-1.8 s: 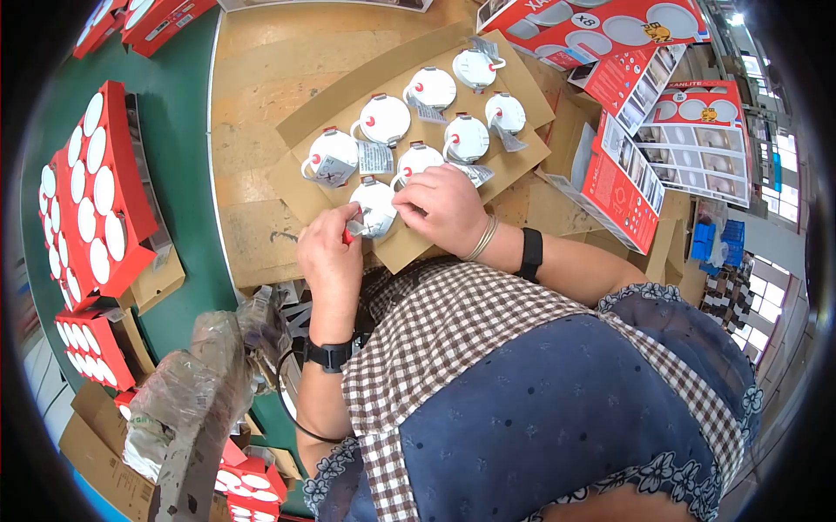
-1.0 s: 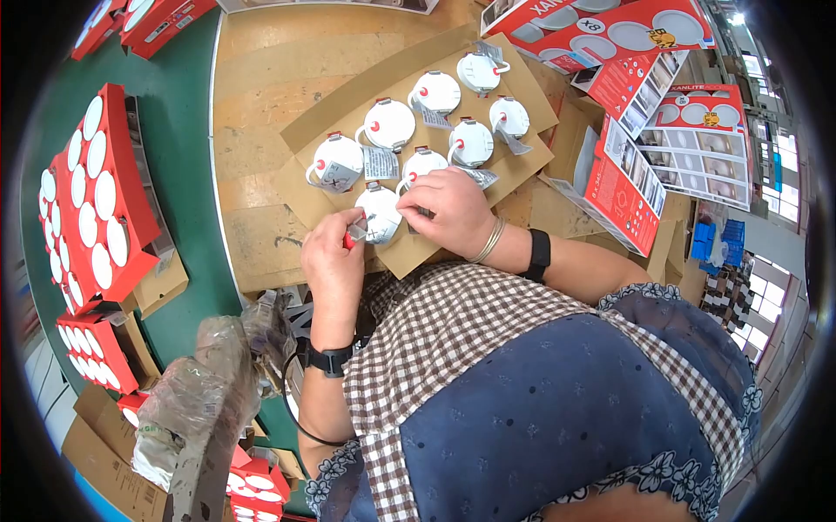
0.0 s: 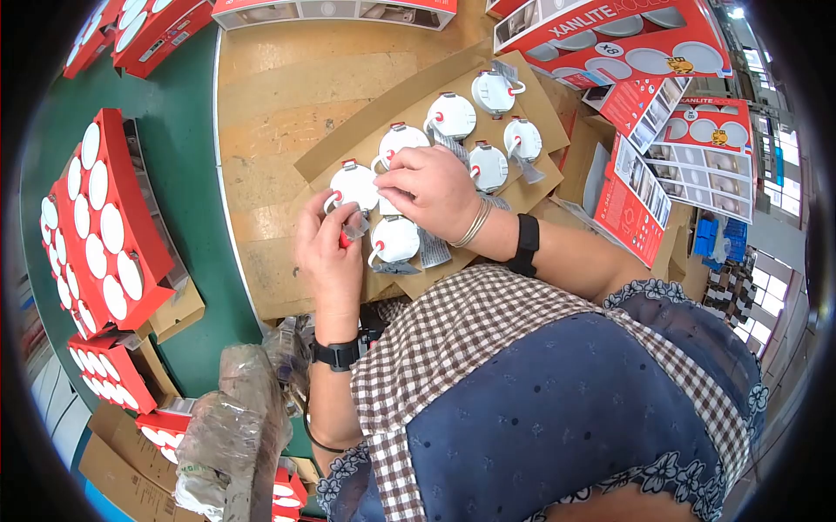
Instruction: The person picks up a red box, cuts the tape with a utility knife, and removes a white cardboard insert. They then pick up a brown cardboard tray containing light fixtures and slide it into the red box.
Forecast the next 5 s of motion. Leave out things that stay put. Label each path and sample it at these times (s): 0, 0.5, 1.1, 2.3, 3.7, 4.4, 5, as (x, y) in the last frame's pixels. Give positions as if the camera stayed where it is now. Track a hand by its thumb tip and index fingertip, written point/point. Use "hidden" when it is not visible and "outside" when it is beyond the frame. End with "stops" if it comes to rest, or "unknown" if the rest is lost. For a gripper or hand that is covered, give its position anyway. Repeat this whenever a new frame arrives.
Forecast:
cardboard tray of eight round lights: (431, 168) (431, 168) (431, 168) (431, 168) (402, 183) (402, 199) (375, 211)
small red utility knife: (347, 235) (350, 238) (349, 240) (304, 279) (217, 196) (328, 277) (290, 271)
left hand: (354, 218)/(348, 205) (352, 217)/(348, 210) (351, 218)/(347, 210) (311, 241)/(303, 231) (236, 167)/(228, 170) (352, 257)/(346, 257) (314, 253)/(306, 248)
right hand: (388, 194)/(388, 189) (387, 195)/(387, 192) (387, 196)/(389, 194) (499, 110)/(498, 100) (534, 168)/(529, 153) (510, 170)/(509, 162) (421, 122)/(418, 96)

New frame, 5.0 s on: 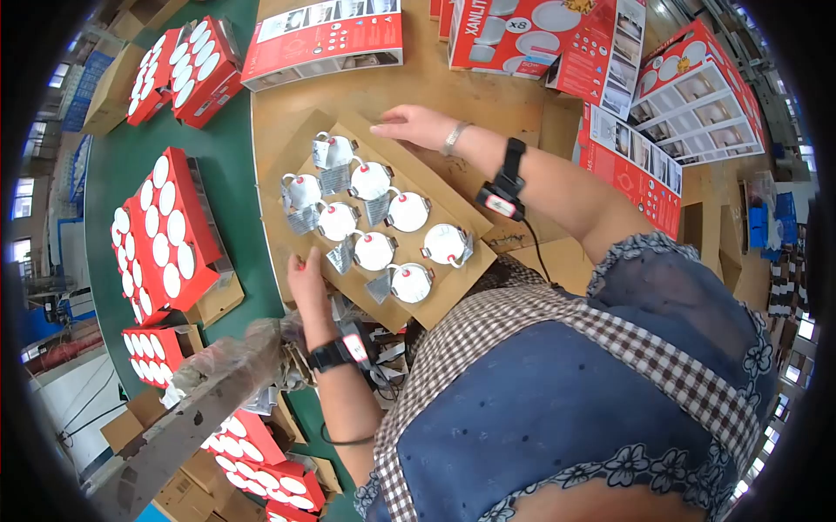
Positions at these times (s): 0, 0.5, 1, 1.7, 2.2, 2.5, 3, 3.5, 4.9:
cardboard tray of eight round lights: (372, 219) (372, 219) (366, 209) (381, 193) stops
small red utility knife: (299, 264) (330, 294) (292, 247) (300, 174) (278, 278) (326, 315) (334, 316) (331, 311) (344, 297)
left hand: (317, 249)/(313, 247) (337, 277)/(336, 272) (311, 236)/(307, 234) (303, 182)/(302, 164) (289, 250)/(283, 246) (329, 297)/(322, 298) (333, 296)/(339, 295) (333, 290)/(320, 283) (342, 295)/(333, 281)
right hand: (372, 136)/(385, 121) (349, 135)/(350, 136) (392, 129)/(386, 128) (448, 169)/(444, 171) (484, 142)/(479, 145) (400, 221)/(394, 219) (378, 250)/(375, 248) (370, 264)/(370, 261) (368, 261)/(370, 260)

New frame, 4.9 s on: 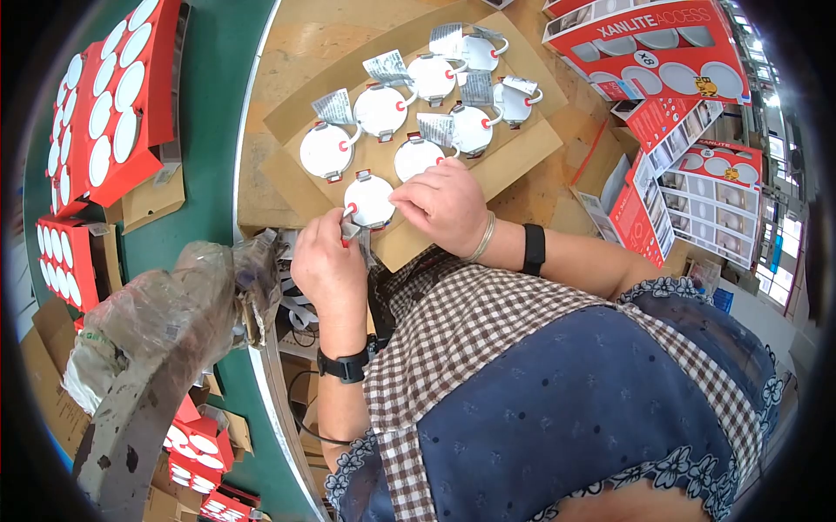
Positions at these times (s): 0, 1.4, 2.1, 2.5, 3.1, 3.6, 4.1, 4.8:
small red utility knife: (346, 239) (364, 199) (372, 145) (448, 69) hidden hidden hidden hidden
left hand: (342, 235)/(339, 214) (377, 166)/(376, 153) (394, 120)/(394, 108) (467, 64)/(456, 56) (479, 111)/(498, 86) (486, 112)/(496, 91) (482, 111)/(495, 88) (356, 66)/(346, 62)
right hand: (399, 203)/(402, 202) (549, 79)/(548, 73) (540, 75)/(537, 66) (526, 54)/(526, 42) (507, 45)/(506, 33) (496, 46)/(497, 34) (489, 39)/(492, 34) (529, 34)/(526, 28)

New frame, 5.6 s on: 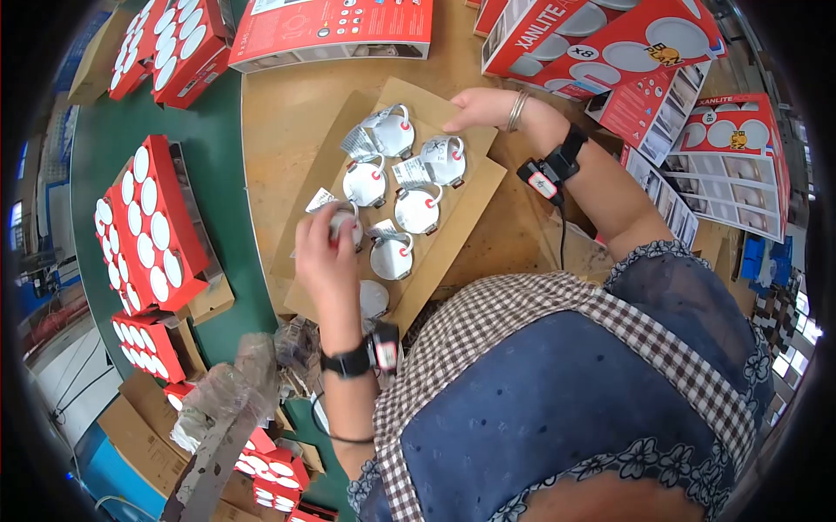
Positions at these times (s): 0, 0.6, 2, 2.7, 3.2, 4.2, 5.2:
cardboard tray of eight round lights: (384, 211) (380, 221) (361, 203) (414, 223) (422, 221) (676, 251) (443, 435)
small red utility knife: (334, 239) (253, 287) hidden hidden hidden hidden hidden
left hand: (344, 224)/(330, 209) (261, 256)/(245, 256) (310, 303)/(306, 295) (300, 281)/(288, 264) (335, 272)/(326, 261) (643, 197)/(621, 181) (408, 470)/(404, 451)
right hand: (442, 133)/(437, 129) (449, 147)/(430, 144) (470, 131)/(445, 114) (519, 144)/(485, 136) (490, 193)/(512, 168) (699, 274)/(700, 259) (540, 382)/(502, 352)

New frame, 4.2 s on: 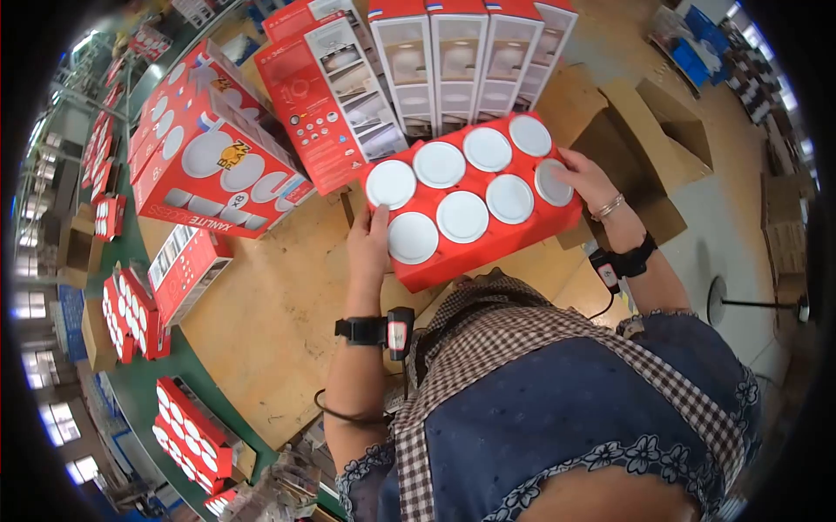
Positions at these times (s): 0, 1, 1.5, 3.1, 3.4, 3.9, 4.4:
cardboard tray of eight round lights: (470, 196) (383, 484) outside hidden hidden hidden hidden
left hand: (380, 206)/(376, 206) outside/(404, 510) outside outside (328, 490)/(326, 486) (170, 375)/(176, 374) (166, 338)/(178, 342)
right hand: (550, 169)/(548, 150) (378, 421)/(337, 411) (367, 515)/(360, 507) (381, 500)/(377, 484) (365, 404)/(363, 387) (355, 321)/(346, 305) (263, 324)/(251, 305)

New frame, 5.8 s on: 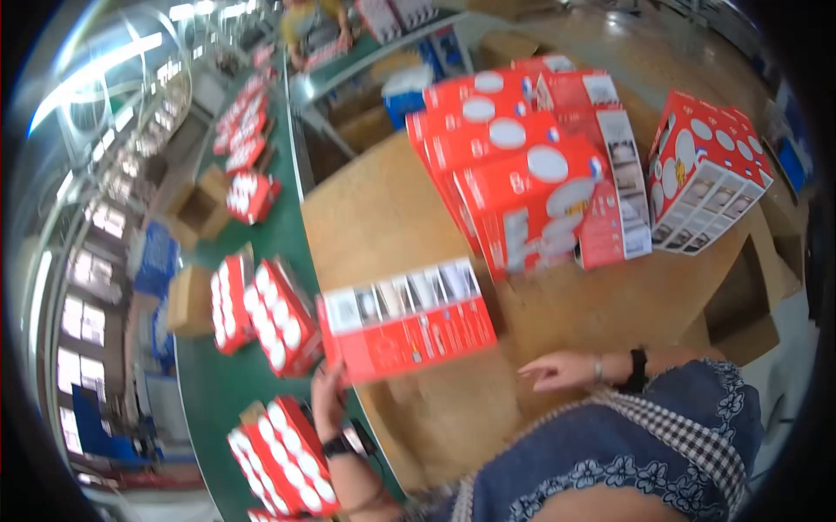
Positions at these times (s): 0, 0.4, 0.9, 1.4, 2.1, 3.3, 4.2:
small red utility knife: hidden (321, 403) (370, 420) (439, 437) (485, 443) (512, 450) (466, 405)
red Xanlite product box: (408, 320) (425, 350) (527, 388) (543, 344) (530, 358) (515, 381) (524, 355)
left hand: (339, 363)/(339, 359) (342, 391)/(316, 370) (480, 435)/(458, 388) (438, 422)/(396, 386) (487, 448)/(483, 436) (529, 440)/(512, 441) (517, 397)/(475, 365)
right hand: (537, 386)/(521, 368) (695, 450)/(693, 445) (735, 386)/(726, 328) (593, 373)/(585, 329) (589, 432)/(579, 380) (574, 455)/(563, 413) (586, 371)/(562, 361)

